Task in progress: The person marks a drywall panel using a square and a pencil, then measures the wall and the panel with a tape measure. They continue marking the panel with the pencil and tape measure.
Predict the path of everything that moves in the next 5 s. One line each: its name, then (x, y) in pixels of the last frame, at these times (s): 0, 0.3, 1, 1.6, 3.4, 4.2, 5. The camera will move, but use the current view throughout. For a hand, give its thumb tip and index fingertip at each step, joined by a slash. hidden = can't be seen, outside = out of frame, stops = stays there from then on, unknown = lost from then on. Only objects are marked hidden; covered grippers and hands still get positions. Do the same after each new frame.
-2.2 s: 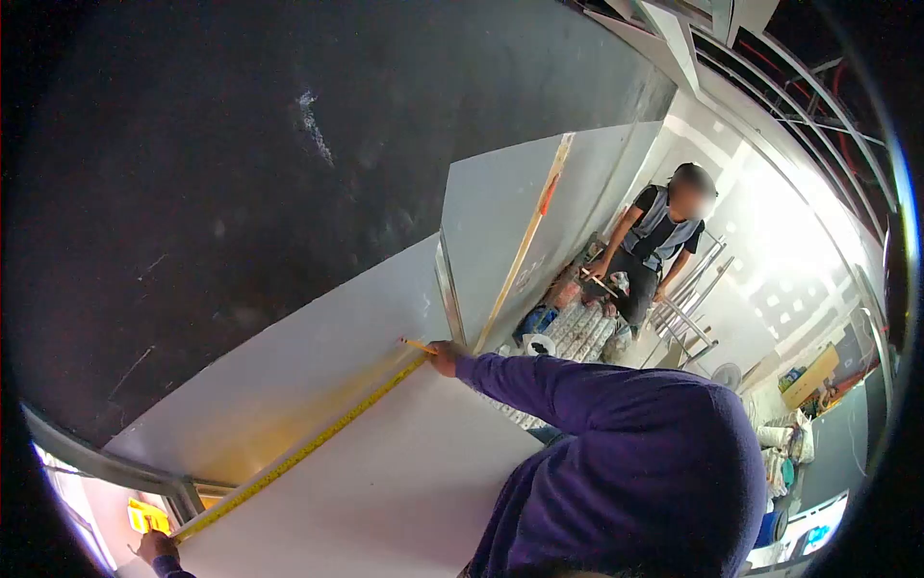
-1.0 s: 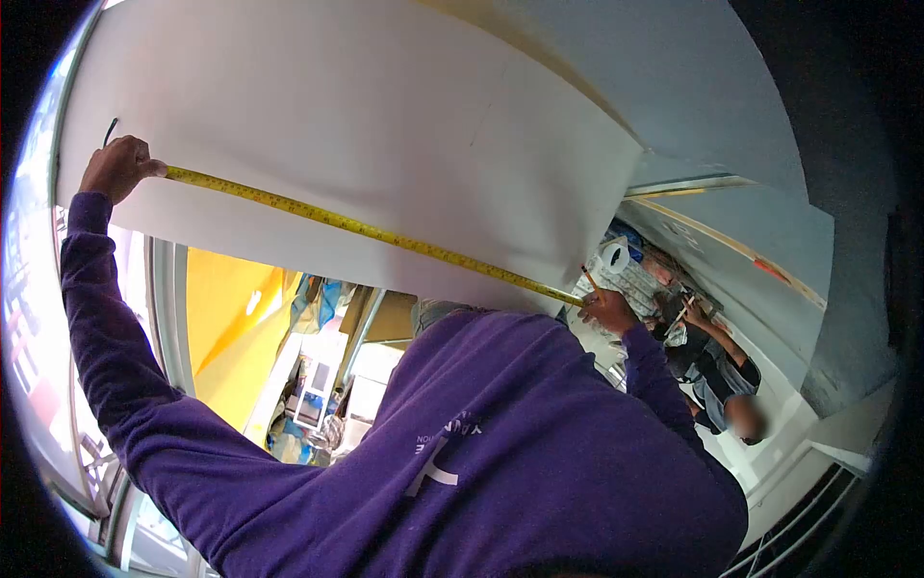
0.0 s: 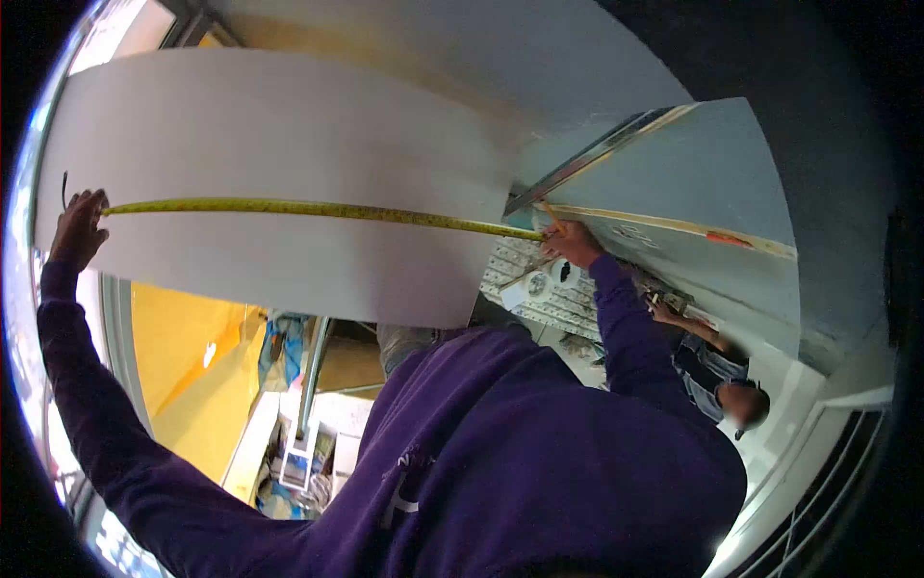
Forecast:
yellow tape measure: (318, 210) (331, 197) (355, 190) (356, 194) (355, 307) (376, 265) (370, 202)
orange pencil: (553, 215) (532, 211) (514, 191) (507, 191) (458, 281) (509, 237) (514, 196)
left hand: (99, 229)/(98, 206) (140, 202)/(144, 177) (203, 197)/(208, 179) (216, 203)/(217, 182) (248, 330)/(240, 306) (246, 299)/(242, 266) (249, 191)/(234, 192)
right hand: (547, 240)/(546, 234) (528, 241)/(527, 227) (505, 219)/(505, 230) (501, 223)/(503, 229) (477, 316)/(470, 318) (506, 272)/(495, 268) (500, 218)/(496, 224)

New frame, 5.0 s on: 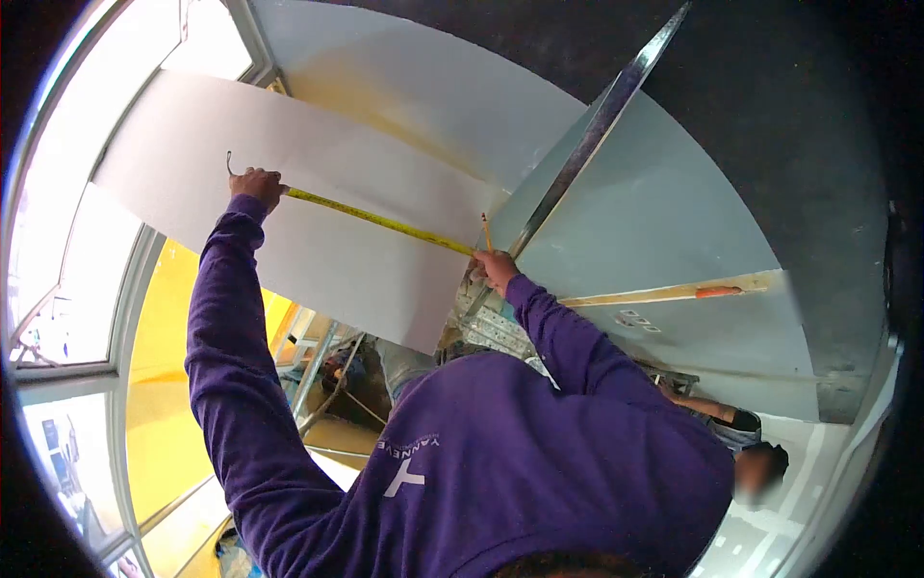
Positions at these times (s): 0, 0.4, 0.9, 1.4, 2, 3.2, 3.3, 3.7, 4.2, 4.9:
yellow tape measure: (368, 217) (371, 209) (379, 212) (380, 213) (372, 210) (327, 188) (327, 189) (321, 191) (306, 186) (259, 158)
orange pencil: (488, 234) (482, 231) (481, 233) (479, 239) (481, 234) (482, 239) (484, 241) (487, 242) (419, 176) (293, 153)
left hand: (283, 186)/(272, 185) (283, 179)/(275, 170) (290, 177)/(277, 171) (294, 171)/(282, 167) (285, 174)/(277, 171) (243, 143)/(227, 144) (243, 144)/(227, 145) (232, 147)/(232, 151) (238, 147)/(231, 148) (241, 143)/(227, 144)
right hand: (476, 252)/(473, 260) (468, 258)/(470, 258) (469, 251)/(474, 267) (469, 260)/(471, 260) (472, 253)/(473, 260) (469, 254)/(471, 259) (470, 256)/(473, 261) (471, 253)/(475, 262) (408, 169)/(397, 179) (269, 148)/(271, 145)

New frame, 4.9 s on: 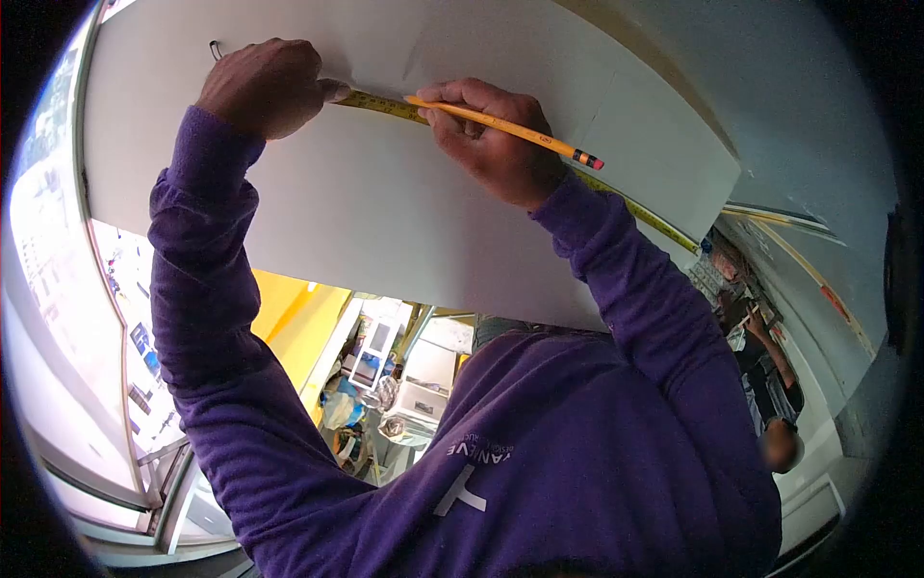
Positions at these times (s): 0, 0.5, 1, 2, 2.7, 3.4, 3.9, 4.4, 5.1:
yellow tape measure: (390, 107) (376, 108) (420, 120) (323, 96) (323, 96) (324, 97) (321, 98) (421, 124) (519, 218)
orange pencil: (505, 127) (491, 106) (538, 59) (426, 79) (427, 71) (426, 68) (421, 69) (672, 174) (711, 243)
left hand: (333, 84)/(296, 94) (325, 88)/(289, 95) (315, 90)/(301, 94) (254, 84)/(248, 84) (257, 83)/(242, 81) (255, 86)/(242, 83) (256, 88)/(244, 88) (253, 91)/(228, 88) (252, 182)/(223, 194)
right hand: (433, 113)/(431, 95) (412, 110)/(413, 96) (458, 67)/(454, 63) (349, 97)/(355, 88) (345, 98)/(358, 88) (345, 98)/(356, 89) (343, 98)/(353, 91) (590, 137)/(583, 135) (696, 263)/(690, 259)

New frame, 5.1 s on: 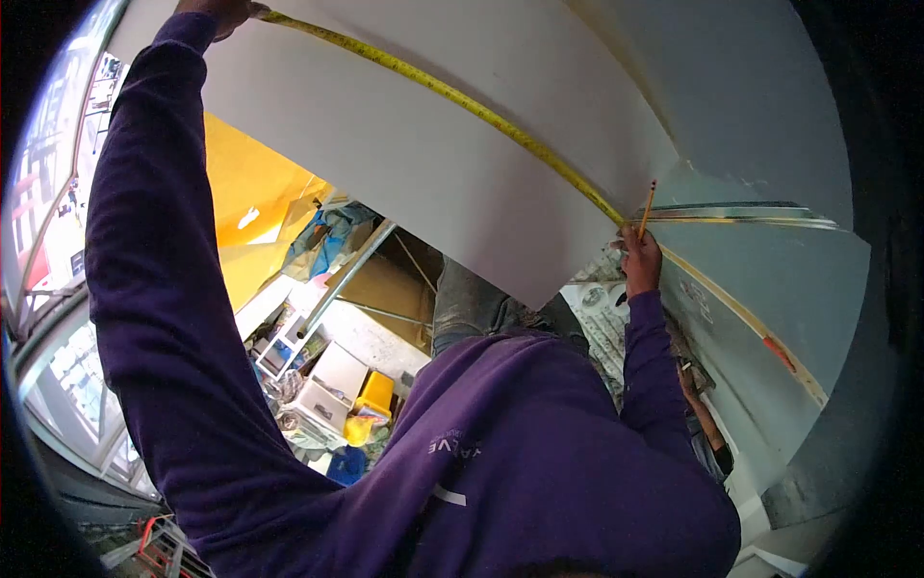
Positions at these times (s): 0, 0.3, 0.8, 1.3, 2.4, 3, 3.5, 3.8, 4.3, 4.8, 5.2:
yellow tape measure: (448, 92) (431, 171) (400, 238) (434, 207) (499, 106) (502, 91) (470, 53) (420, 22) outside outside outside
orange pencil: (647, 212) (612, 265) (579, 281) (611, 261) (643, 212) (648, 206) (675, 198) (608, 54) outside outside outside
left hand: (258, 9)/(232, 12) (233, 86)/(207, 93) (183, 211)/(158, 204) (175, 194)/(165, 160) (302, 27)/(310, 10) outside outside outside stops
right hand: (629, 229)/(624, 230) (606, 294)/(601, 296) (580, 307)/(580, 307) (608, 289)/(604, 290) (636, 232)/(625, 234) (643, 224)/(630, 238) (658, 204)/(653, 212) (580, 44)/(559, 52) outside outside outside

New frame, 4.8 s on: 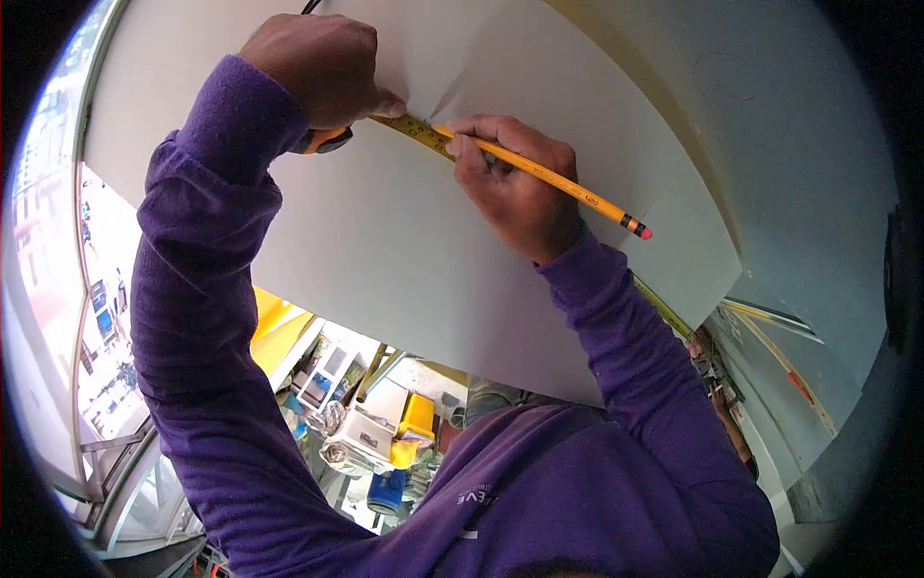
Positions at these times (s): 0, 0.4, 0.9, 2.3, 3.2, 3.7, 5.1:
yellow tape measure: (419, 131) (418, 131) (417, 132) (591, 288) (490, 367) (471, 356) hidden
orange pencil: (543, 175) (539, 173) (540, 173) (716, 320) (646, 372) (643, 371) hidden
left hand: (393, 103)/(341, 90) (393, 102)/(338, 89) (393, 105)/(338, 88) (368, 156)/(319, 152) (311, 306)/(275, 311) (307, 305)/(272, 302) unknown
right hand: (462, 141)/(463, 128) (459, 140)/(458, 124) (460, 139)/(458, 122) (698, 330)/(707, 322) (627, 397)/(638, 372) (622, 397)/(634, 377) unknown

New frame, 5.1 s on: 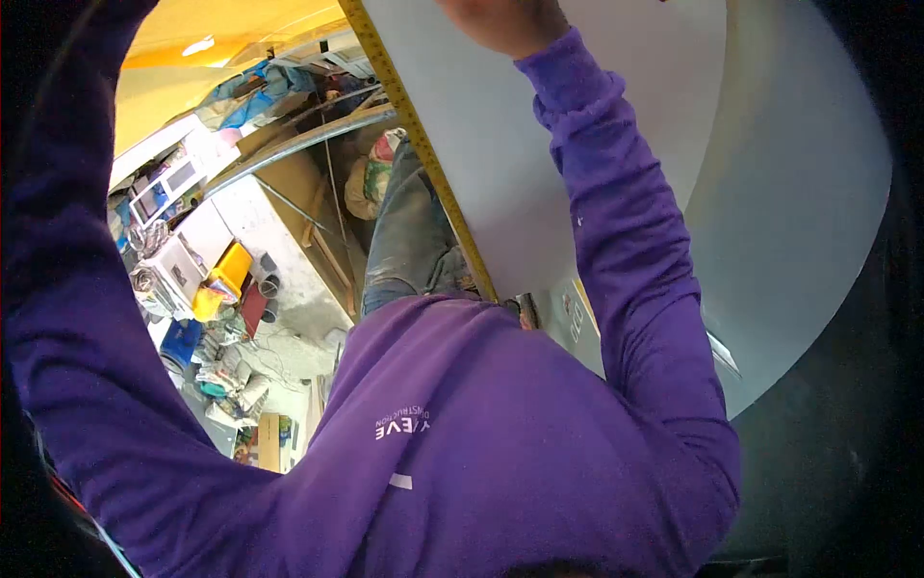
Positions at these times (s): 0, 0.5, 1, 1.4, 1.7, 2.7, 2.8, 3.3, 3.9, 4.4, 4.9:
yellow tape measure: hidden hidden (434, 142) (420, 131) (413, 120) (382, 75) (381, 74) (381, 75) (379, 71) (380, 76) (445, 313)
orange pencil: hidden hidden (515, 284) (512, 286) (562, 289) outside outside outside outside outside (541, 360)

